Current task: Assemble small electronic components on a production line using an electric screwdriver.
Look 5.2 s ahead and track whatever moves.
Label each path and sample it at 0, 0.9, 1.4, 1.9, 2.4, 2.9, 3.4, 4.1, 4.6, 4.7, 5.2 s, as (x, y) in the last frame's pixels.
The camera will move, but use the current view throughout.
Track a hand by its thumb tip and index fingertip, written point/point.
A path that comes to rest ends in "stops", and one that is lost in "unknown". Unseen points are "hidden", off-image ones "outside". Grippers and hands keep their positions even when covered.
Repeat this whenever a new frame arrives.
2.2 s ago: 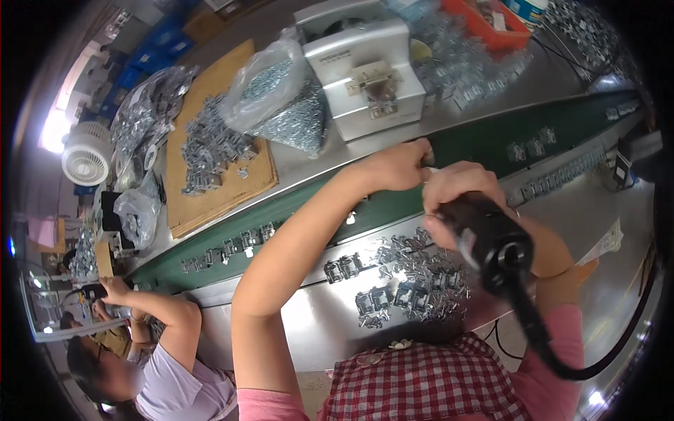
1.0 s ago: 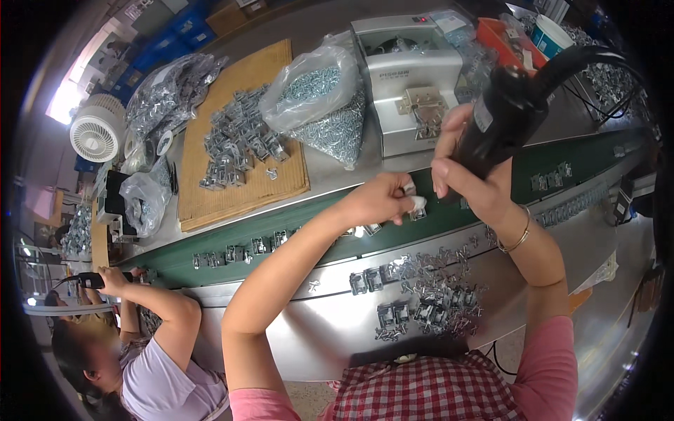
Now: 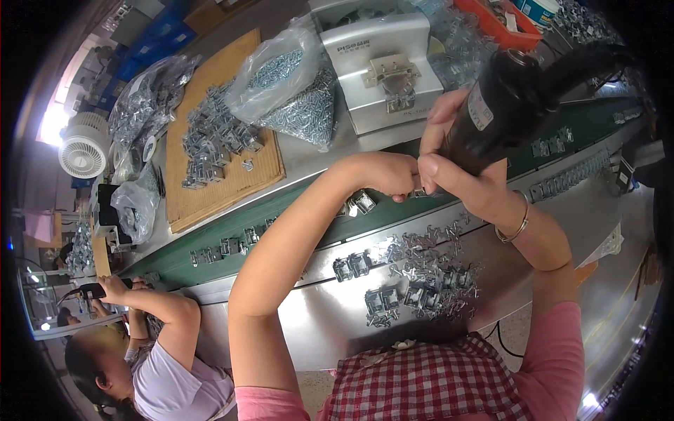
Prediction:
black electric screwdriver: (493, 116) (477, 246) (511, 80) (473, 57) (491, 99) (494, 114) (506, 119) (481, 111) (484, 245) (496, 233) (313, 335)
small metal bracket assembly: (419, 191) (431, 175) (443, 177) stops
small metal bracket assembly: (363, 201) (363, 201) (402, 190) (405, 190) (416, 187) (417, 187) (424, 189) (425, 185) (434, 171) (434, 170) (443, 177)
left hand: (414, 189)/(421, 195) (428, 186)/(422, 185) (392, 209)/(396, 180) (405, 209)/(398, 176) (390, 212)/(396, 195) (424, 186)/(415, 183) (422, 185)/(413, 194) (416, 180)/(419, 185) (433, 173)/(427, 175) (437, 169)/(429, 166) (459, 109)/(452, 116)
right hand: (424, 157)/(435, 111) (421, 222)/(434, 207) (436, 105)/(450, 76) (407, 97)/(413, 55) (430, 138)/(437, 96) (435, 153)/(444, 111) (437, 161)/(445, 117) (418, 154)/(429, 114) (428, 220)/(444, 202) (431, 214)/(450, 193) (364, 350)/(300, 338)

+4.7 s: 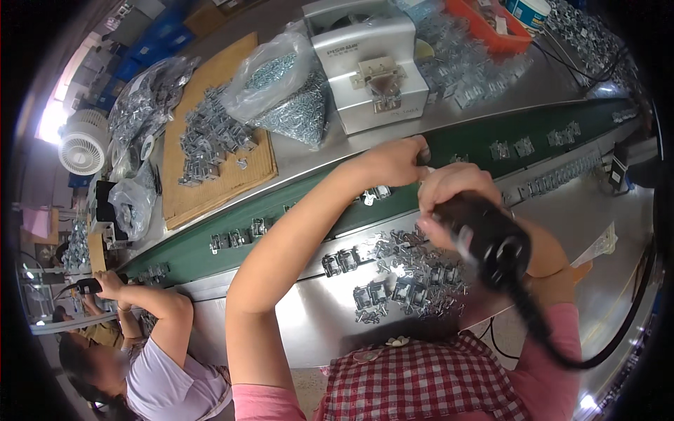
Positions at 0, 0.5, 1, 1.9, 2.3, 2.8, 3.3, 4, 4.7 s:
black electric screwdriver: (484, 236) (303, 337) (265, 359) (494, 48) (409, 24) (500, 94) (509, 140) (501, 237) (488, 55)
small metal bracket assembly: (380, 192) (380, 192) (380, 192) (382, 193) (398, 200) (429, 195) (431, 194) (429, 191) (439, 177)
small metal bracket assembly: hidden (361, 194) (361, 194) (361, 194) (361, 194) (361, 194) (361, 194) (376, 198) (392, 203)
left hand: (429, 174)/(420, 171) (449, 114)/(442, 120) (437, 99)/(436, 106) (389, 197)/(386, 177) (390, 212)/(392, 199) (434, 194)/(422, 189) (424, 194)/(430, 201) (425, 185)/(413, 173) (387, 214)/(391, 197)
right hand: (420, 218)/(437, 196) (353, 352)/(290, 340) (316, 363)/(269, 357) (420, 65)/(431, 38) (354, 59)/(361, 15) (444, 132)/(447, 79) (442, 169)/(457, 125) (430, 215)/(455, 186) (392, 86)/(405, 52)

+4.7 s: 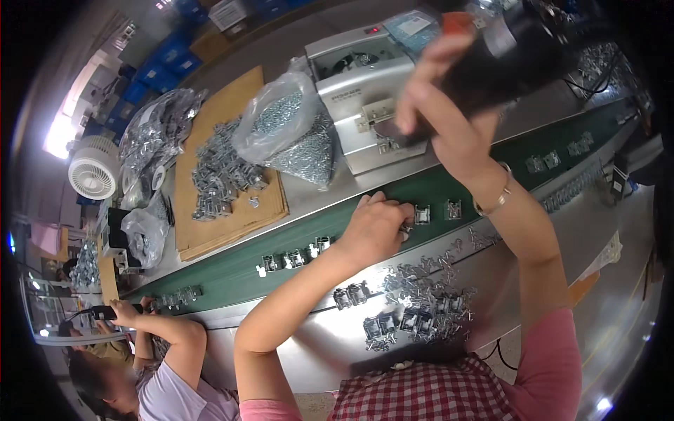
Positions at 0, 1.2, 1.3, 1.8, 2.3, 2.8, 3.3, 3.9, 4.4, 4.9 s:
black electric screwdriver: (495, 65) (508, 121) (516, 124) (514, 144) (507, 271) (494, 108) (459, 60) (515, 141) (502, 152) (507, 253)
small metal bracket assembly: (405, 226) (442, 213) (442, 212) (440, 210) (447, 201) (433, 209) stops
small metal bracket assembly: hidden (393, 223) (393, 223) (393, 223) (393, 223) (408, 220) (419, 218) (442, 210) (433, 211) (441, 199)
left hand: (399, 236)/(403, 219) (446, 208)/(437, 211) (439, 209)/(432, 211) (431, 206)/(435, 215) (445, 202)/(433, 200) (418, 225)/(414, 205) (418, 227)/(419, 217) (434, 205)/(428, 204) (431, 207)/(429, 218) (438, 205)/(430, 204)
right hand: (400, 105)/(411, 68) (458, 167)/(457, 116) (459, 171)/(458, 120) (452, 179)/(463, 140) (449, 246)/(469, 229) (436, 140)/(448, 112) (405, 110)/(410, 71) (457, 177)/(468, 139) (443, 185)/(458, 152) (444, 234)/(461, 213)

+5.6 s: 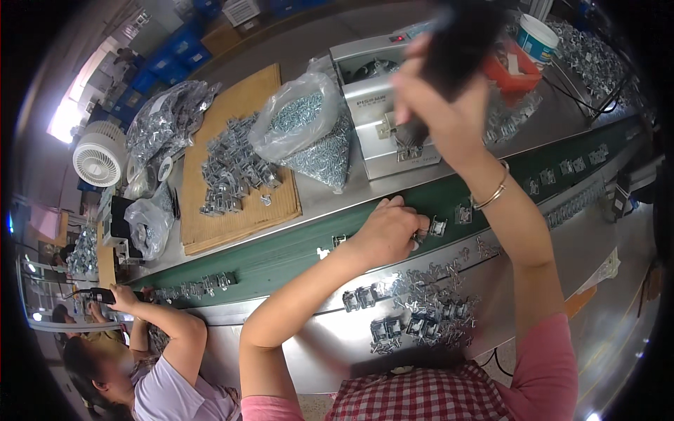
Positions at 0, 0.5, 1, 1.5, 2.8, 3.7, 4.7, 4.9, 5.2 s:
black electric screwdriver: (455, 58) (535, 129) (532, 165) (515, 175) (462, 79) (517, 160) (516, 200) (505, 260) (534, 154)
small metal bracket assembly: (418, 236) (442, 225) (444, 225) (442, 224) stops
small metal bracket assembly: hidden (394, 229) (394, 229) (394, 229) (423, 230) (442, 216) (442, 211) (447, 207) (462, 210)
small metal bracket assembly: hidden hidden hidden hidden hidden (406, 227) (406, 227) (406, 227) (426, 220)
left hand: (410, 247)/(418, 231) (448, 227)/(439, 223) (441, 222)/(436, 223) (436, 219)/(440, 229) (417, 230)/(421, 216) (439, 215)/(432, 212) (428, 211)/(433, 218) (445, 207)/(440, 196) (415, 237)/(421, 209)
right hand: (402, 85)/(411, 55) (472, 160)/(482, 111) (469, 195)/(482, 155) (459, 200)/(474, 168) (401, 125)/(411, 87) (460, 191)/(472, 154) (455, 206)/(471, 179) (448, 239)/(468, 218) (481, 179)/(498, 155)

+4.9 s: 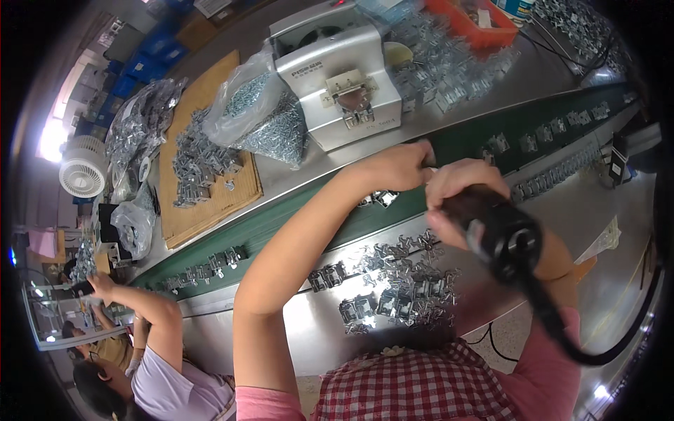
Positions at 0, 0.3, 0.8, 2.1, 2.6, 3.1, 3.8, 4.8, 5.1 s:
black electric screwdriver: (493, 232) (519, 115) (376, 12) (507, 138) (495, 135) (511, 222) (392, 16) (490, 131) (479, 131)
small metal bracket assembly: (386, 197) (406, 192) (408, 198) (428, 197) (428, 193) (432, 185) (422, 191) hidden hidden
small metal bracket assembly: hidden hidden hidden (373, 202) (373, 202) (373, 202) (388, 204) (419, 198) (417, 195)
left hand: (433, 176)/(427, 165) (402, 210)/(406, 179) (407, 207)/(410, 194) (426, 193)/(421, 204) (421, 191)/(428, 199) (425, 183)/(421, 163) (394, 212)/(395, 195) (421, 194)/(421, 201) (420, 192)/(421, 196)
right hand: (430, 211)/(447, 187) (461, 144)/(479, 118) (337, 67)/(338, 31) (440, 169)/(455, 130) (434, 169)/(448, 134) (439, 215)/(462, 185) (344, 59)/(352, 29) (423, 171)/(438, 126) (420, 172)/(434, 132)

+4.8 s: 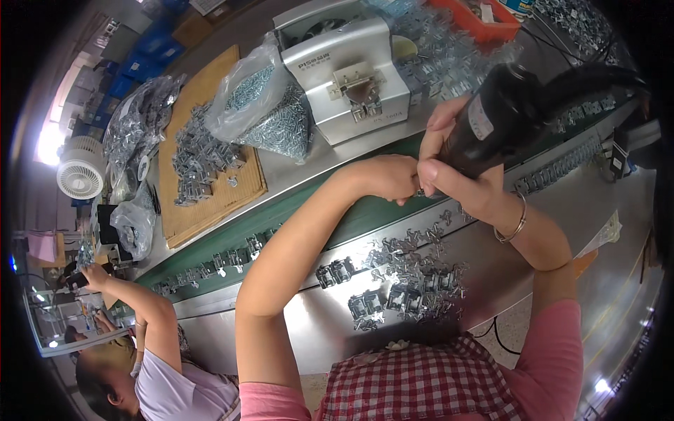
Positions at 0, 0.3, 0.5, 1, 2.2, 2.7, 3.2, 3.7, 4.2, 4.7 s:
black electric screwdriver: (490, 124) (478, 124) (486, 190) (537, 115) (517, 113) (498, 88) (475, 53) (380, 20) (486, 49) (513, 55)
small metal bracket assembly: (420, 191) (418, 187) (417, 187) (461, 173) stops
small metal bracket assembly: hidden hidden hidden hidden (406, 182) (417, 185) (423, 180) (426, 180) (438, 181) (440, 184)
left hand: (421, 187)/(421, 194) (420, 185)/(420, 189) (424, 182)/(421, 184) (439, 243)/(429, 219) (407, 223)/(411, 209) (403, 203)/(413, 176) (414, 240)/(414, 223) (433, 174)/(421, 173) (445, 179)/(433, 180) (451, 183)/(436, 188)
right hand: (424, 164)/(437, 119) (421, 165)/(434, 125) (423, 193)/(438, 165) (462, 141)/(477, 110) (459, 141)/(469, 106) (445, 118)/(451, 81) (417, 91)/(423, 58) (330, 68)/(336, 33) (427, 92)/(430, 53) (452, 98)/(455, 60)

